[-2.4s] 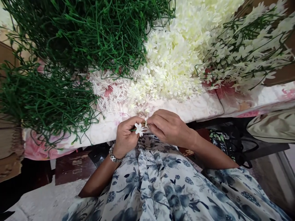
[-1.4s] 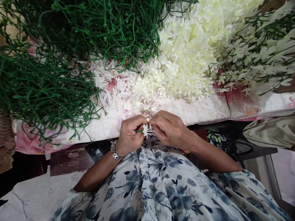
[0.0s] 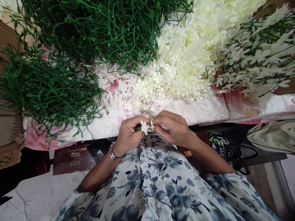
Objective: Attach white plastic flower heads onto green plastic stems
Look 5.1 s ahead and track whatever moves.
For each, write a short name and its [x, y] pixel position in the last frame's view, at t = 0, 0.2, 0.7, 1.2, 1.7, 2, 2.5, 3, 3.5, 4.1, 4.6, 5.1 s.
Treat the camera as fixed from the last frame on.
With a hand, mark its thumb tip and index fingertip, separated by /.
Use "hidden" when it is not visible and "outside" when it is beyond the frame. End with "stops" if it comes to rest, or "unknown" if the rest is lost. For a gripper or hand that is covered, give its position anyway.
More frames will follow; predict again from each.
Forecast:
green stem with white flowers: [146, 127] [146, 127] [145, 127] [143, 126] [146, 128] [151, 130] [154, 128] [188, 106] [291, 75] hidden hidden hidden
left hand: [145, 129]/[150, 128] [144, 129]/[150, 130] [141, 130]/[150, 126] [144, 128]/[149, 124] [150, 127]/[151, 124] [144, 129]/[157, 123] [145, 129]/[158, 124] [146, 128]/[147, 103] [147, 123]/[153, 112] [118, 114]/[124, 109] [74, 118]/[79, 113] [77, 123]/[81, 119]
right hand: [156, 124]/[153, 126] [156, 125]/[152, 126] [154, 125]/[149, 126] [156, 124]/[152, 123] [165, 131]/[162, 124] [164, 126]/[160, 125] [164, 122]/[159, 125] [218, 106]/[217, 109] outside [170, 110]/[165, 110] [158, 110]/[154, 108] [161, 113]/[159, 113]

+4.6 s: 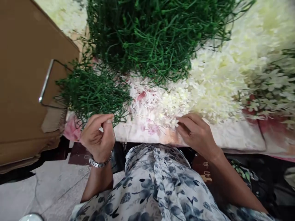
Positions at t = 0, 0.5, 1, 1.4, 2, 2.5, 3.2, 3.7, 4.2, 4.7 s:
green plastic stem: hidden hidden [113, 119] [101, 121] [87, 133] [69, 150] [62, 141] [62, 100] [36, 90] [142, 119]
left hand: [109, 120]/[114, 117] [107, 124]/[111, 121] [110, 119]/[114, 120] [96, 112]/[100, 115] [76, 128]/[86, 126] [54, 146]/[68, 142] [48, 142]/[58, 137] [42, 110]/[53, 108] [25, 112]/[39, 112] [138, 130]/[139, 132]
right hand: [180, 125]/[177, 122] [183, 128]/[181, 128] [183, 128]/[181, 125] [189, 128]/[184, 126] [140, 166]/[128, 166] [123, 163]/[110, 152] [120, 166]/[106, 155] [119, 113]/[115, 112] [127, 114]/[121, 113] [154, 129]/[148, 118]

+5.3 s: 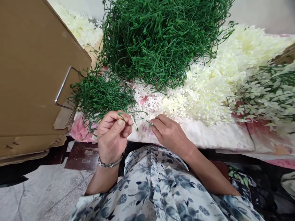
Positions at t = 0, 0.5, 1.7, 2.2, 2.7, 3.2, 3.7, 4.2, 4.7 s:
green plastic stem: [131, 114] [142, 122] [175, 141] [168, 136] [166, 139] [162, 141] [161, 141] [163, 145] [171, 141]
thin forked green plastic stem: [147, 122] [151, 132] [157, 120] stops
white plastic flower head: hidden hidden hidden [178, 125] [181, 130] [175, 135] [173, 137] [175, 137] [185, 141]
left hand: [123, 120]/[124, 121] [139, 127]/[138, 127] [176, 141]/[184, 138] [166, 132]/[168, 132] [175, 137]/[177, 128] [175, 137]/[175, 134] [171, 138]/[173, 134] [173, 141]/[177, 133] [175, 138]/[177, 140]
right hand: [155, 126]/[151, 124] [163, 136]/[157, 132] [181, 146]/[177, 144] [184, 129]/[182, 130] [188, 134]/[186, 135] [181, 141]/[178, 137] [180, 144]/[176, 139] [180, 140]/[178, 139] [186, 141]/[186, 140]

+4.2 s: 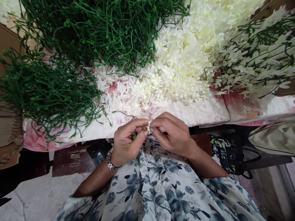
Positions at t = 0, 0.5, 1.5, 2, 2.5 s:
green plastic stem: [136, 139] [145, 132] [157, 130] [158, 128] [157, 131]
white plastic flower head: [149, 127] [160, 129] [167, 129] [167, 129] [162, 131]
left hand: [147, 131]/[151, 122] [148, 129]/[152, 129] [161, 129]/[165, 127] [160, 128]/[162, 127] [157, 130]/[160, 129]
right hand: [154, 129]/[151, 129] [161, 129]/[161, 128] [171, 131]/[171, 131] [172, 131]/[169, 130] [168, 133]/[165, 133]

